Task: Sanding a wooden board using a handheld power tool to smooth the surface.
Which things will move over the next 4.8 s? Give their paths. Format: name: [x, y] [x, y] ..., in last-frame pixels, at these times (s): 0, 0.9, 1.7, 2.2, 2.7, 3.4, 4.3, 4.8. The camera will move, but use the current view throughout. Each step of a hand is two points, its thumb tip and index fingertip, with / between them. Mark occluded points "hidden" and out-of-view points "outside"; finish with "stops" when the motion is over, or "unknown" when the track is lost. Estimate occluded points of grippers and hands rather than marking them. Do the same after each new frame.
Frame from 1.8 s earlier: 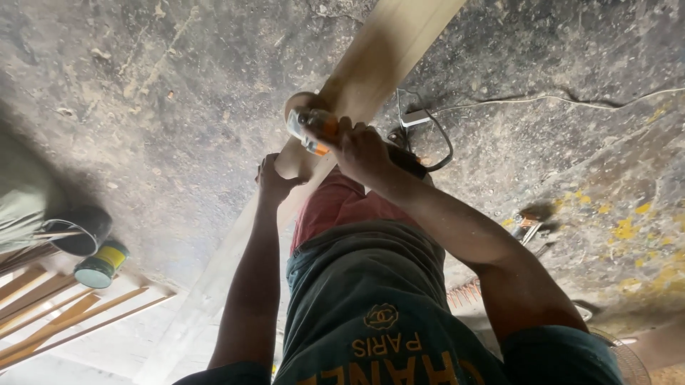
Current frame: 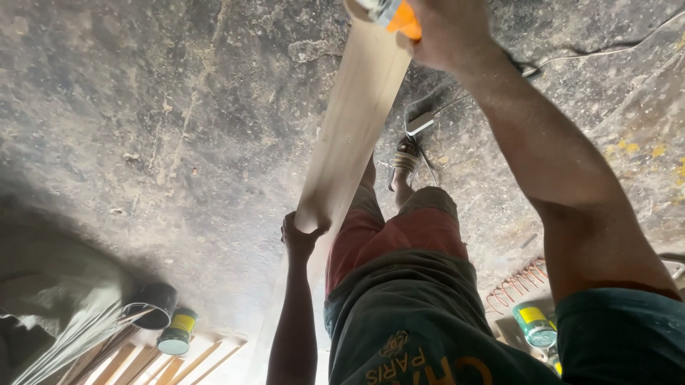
orange and silver disc sander: hidden hidden [405, 45] [408, 90] [430, 73] [459, 50] [441, 45] [407, 60]

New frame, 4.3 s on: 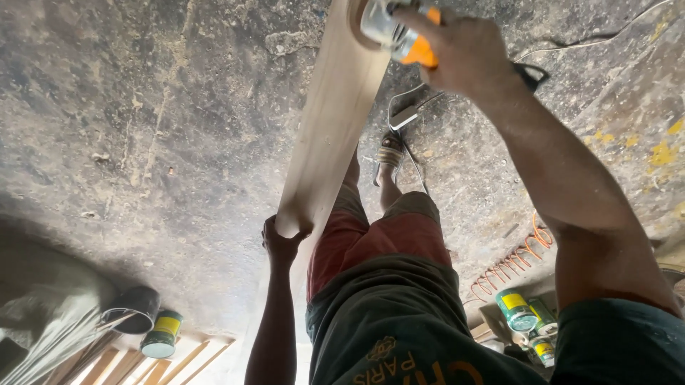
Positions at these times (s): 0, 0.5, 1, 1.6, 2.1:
orange and silver disc sander: [424, 37] [388, 53] [424, 4] [338, 137] hidden
right hand: [417, 68]/[396, 11] [389, 82]/[361, 26] [413, 23]/outside [353, 139]/[316, 129] unknown

